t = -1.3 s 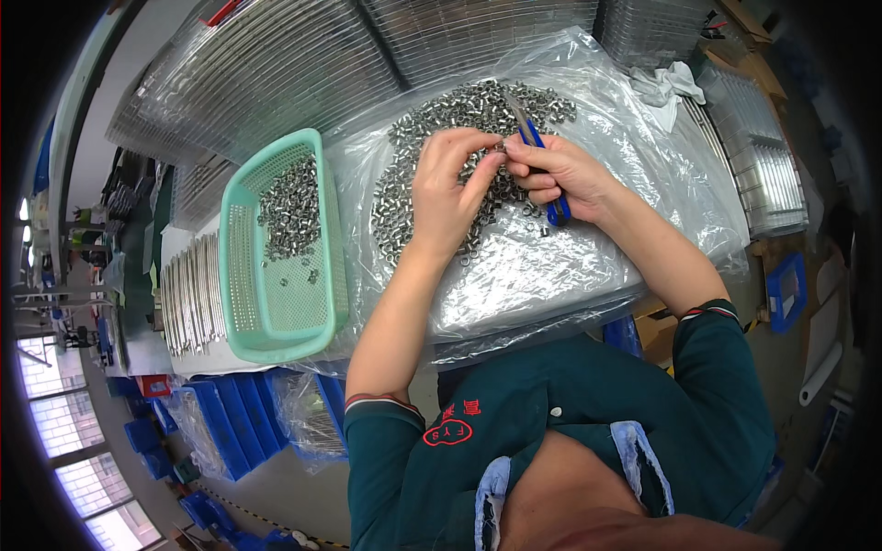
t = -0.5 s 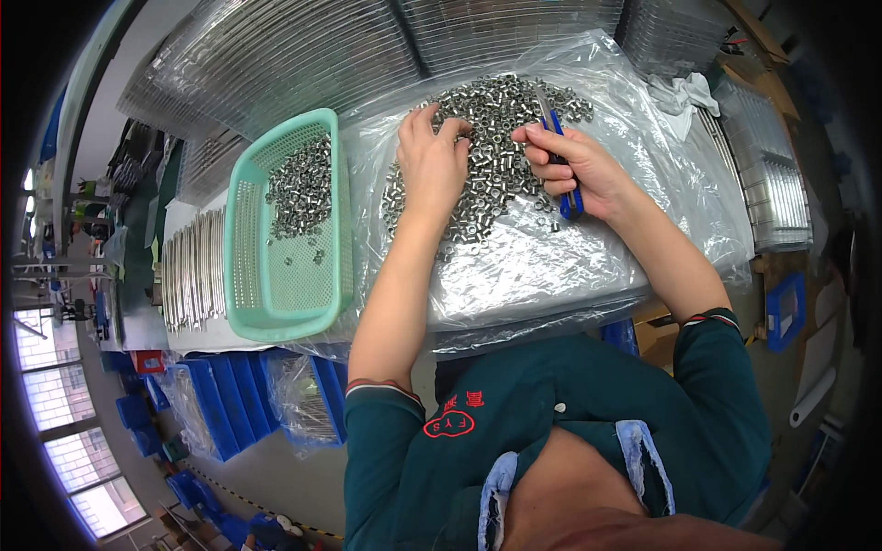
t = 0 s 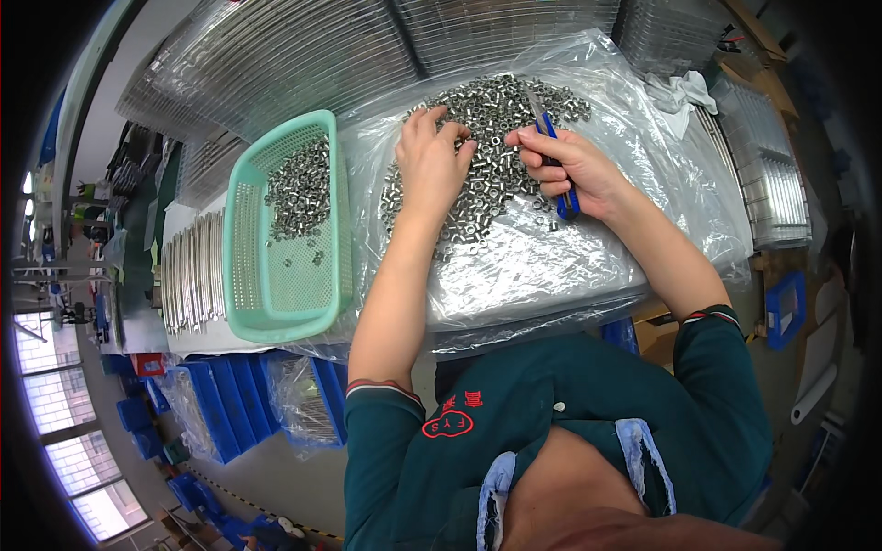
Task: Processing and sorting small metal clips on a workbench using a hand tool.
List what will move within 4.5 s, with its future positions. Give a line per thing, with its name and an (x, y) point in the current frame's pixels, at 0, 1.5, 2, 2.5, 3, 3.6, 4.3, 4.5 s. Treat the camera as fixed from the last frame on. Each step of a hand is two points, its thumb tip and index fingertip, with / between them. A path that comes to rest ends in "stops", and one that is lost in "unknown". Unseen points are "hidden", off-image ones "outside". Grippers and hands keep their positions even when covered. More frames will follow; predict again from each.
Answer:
small metal clip: hidden hidden hidden hidden hidden hidden (485, 125) (508, 134)
left hand: (471, 145)/(463, 132) (466, 123)/(467, 121) (507, 144)/(506, 129) (507, 148)/(508, 128) (510, 148)/(508, 126) (389, 106)/(395, 98) (484, 134)/(476, 115) (497, 143)/(482, 106)
right hand: (526, 131)/(508, 143) (530, 124)/(503, 143) (526, 132)/(527, 149) (525, 134)/(527, 150) (527, 133)/(523, 142) (535, 120)/(513, 133) (525, 130)/(512, 145) (524, 132)/(511, 145)

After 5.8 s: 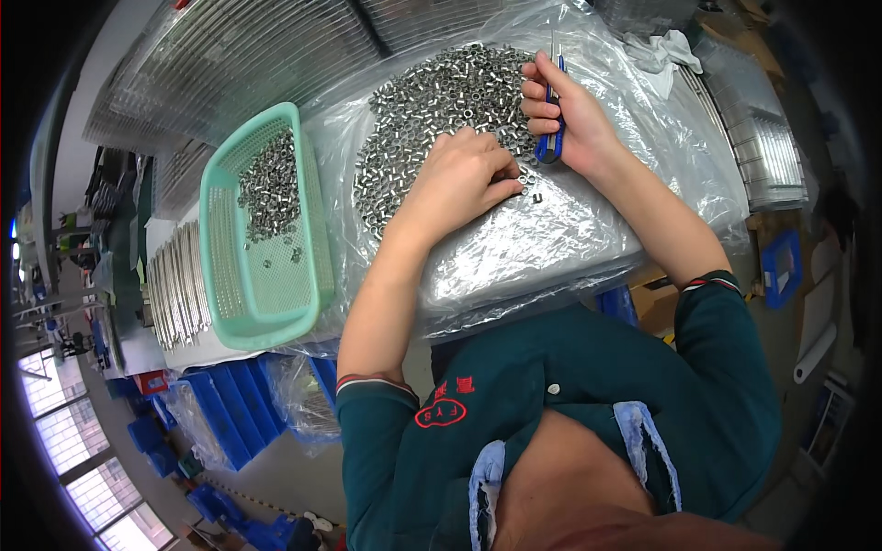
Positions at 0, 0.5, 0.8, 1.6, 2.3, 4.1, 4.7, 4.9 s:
blue utility knife: (553, 103) (560, 96) (562, 95) (548, 108) (533, 120) stops
left hand: (518, 188)/(508, 176) (484, 135)/(483, 126) (500, 164)/(503, 149) (509, 163)/(512, 152) (483, 120)/(458, 82) (487, 121)/(479, 104) stops

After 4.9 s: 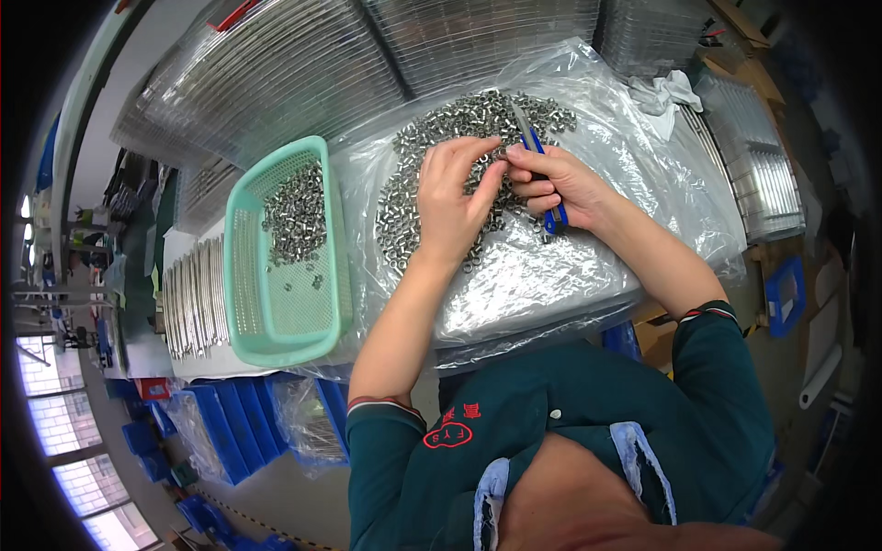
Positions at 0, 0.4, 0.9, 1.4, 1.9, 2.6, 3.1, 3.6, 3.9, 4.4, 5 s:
blue utility knife: (539, 168) (538, 164) (539, 167) (540, 168) (539, 168) (537, 169) (540, 165) (544, 161) (550, 159) (557, 153) (541, 168)
left hand: (500, 166)/(495, 149) (499, 165)/(493, 149) (474, 154)/(469, 144) (499, 165)/(497, 145) (499, 167)/(496, 146) (504, 168)/(493, 145) (499, 165)/(493, 148) (354, 144)/(364, 125) (411, 128)/(409, 120) (463, 158)/(463, 143) (493, 157)/(487, 142)
right hand: (511, 150)/(517, 165) (508, 150)/(510, 163) (514, 143)/(499, 162) (514, 147)/(518, 163) (512, 149)/(510, 158) (512, 147)/(507, 164) (517, 140)/(515, 159) (519, 135)/(494, 153) (537, 111)/(506, 143) (556, 101)/(533, 136) (511, 146)/(508, 160)

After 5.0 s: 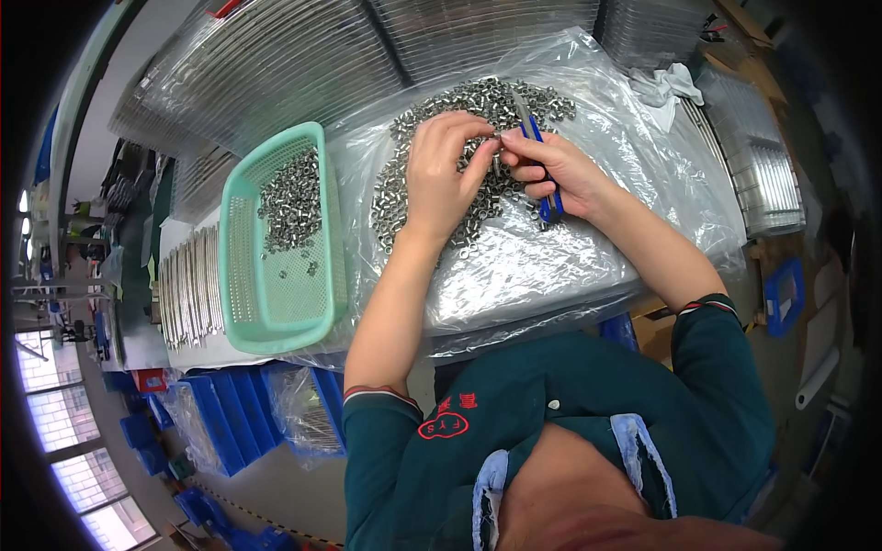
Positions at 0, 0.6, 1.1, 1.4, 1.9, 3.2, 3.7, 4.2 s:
blue utility knife: (539, 156) (538, 155) (539, 156) (537, 158) (538, 157) (538, 156) (528, 121) (526, 130)
small metal clip: (496, 136) (498, 144) (502, 139) (501, 141) (503, 139) hidden hidden (472, 125)
left hand: (490, 144)/(485, 129) (498, 150)/(494, 134) (482, 137)/(474, 128) (497, 150)/(495, 133) (501, 152)/(496, 127) (498, 149)/(494, 130) (468, 128)/(466, 112) (472, 134)/(466, 123)
right hand: (510, 133)/(506, 148) (507, 134)/(502, 149) (513, 128)/(498, 147) (512, 132)/(511, 149) (511, 133)/(515, 150) (510, 133)/(511, 150) (523, 126)/(515, 112) (518, 136)/(517, 119)

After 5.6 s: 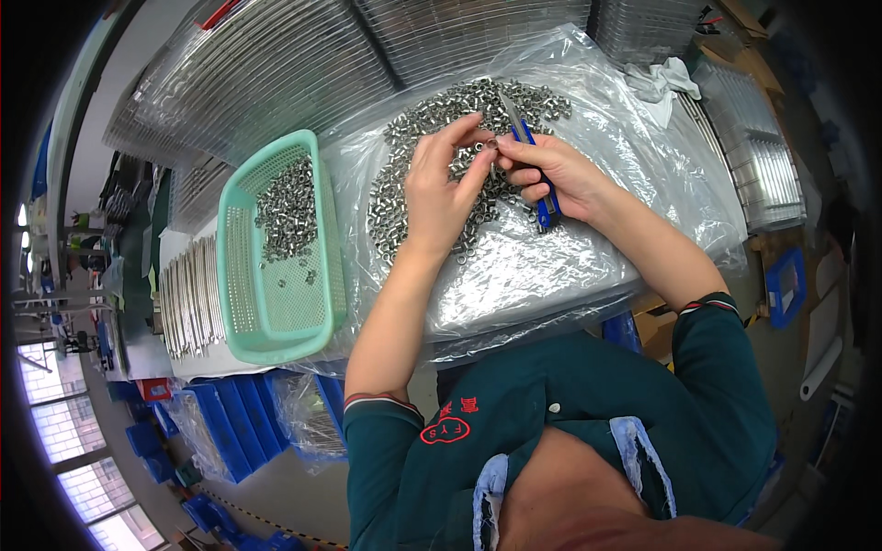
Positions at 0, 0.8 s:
left hand: (487, 153)/(475, 117) (439, 143)/(431, 133)
right hand: (503, 139)/(502, 153) (530, 106)/(510, 124)

